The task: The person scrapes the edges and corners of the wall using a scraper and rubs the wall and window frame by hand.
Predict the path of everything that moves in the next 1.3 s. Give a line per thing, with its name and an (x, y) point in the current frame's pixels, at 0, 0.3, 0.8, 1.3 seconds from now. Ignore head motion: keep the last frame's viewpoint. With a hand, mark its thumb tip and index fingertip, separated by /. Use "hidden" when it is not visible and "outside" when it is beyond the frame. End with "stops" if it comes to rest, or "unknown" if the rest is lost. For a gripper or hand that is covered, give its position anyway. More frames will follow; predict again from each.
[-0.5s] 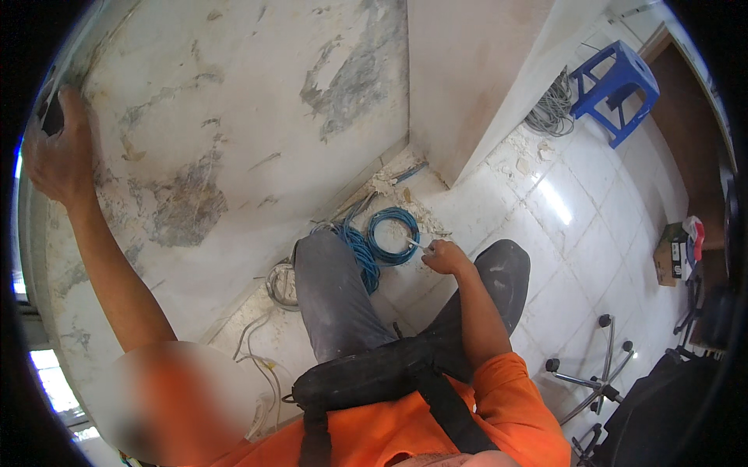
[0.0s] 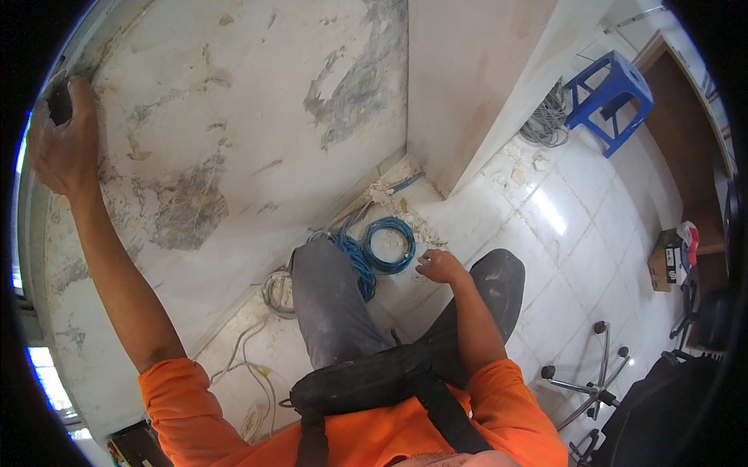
small metal scraper: (423, 260) (429, 247) (467, 225) (457, 176)
dark folded sandpaper piece: hidden hidden (61, 101) (75, 96)
right hand: (418, 267)/(425, 259) (427, 258)/(437, 257) (468, 220)/(461, 224) (443, 200)/(460, 195)

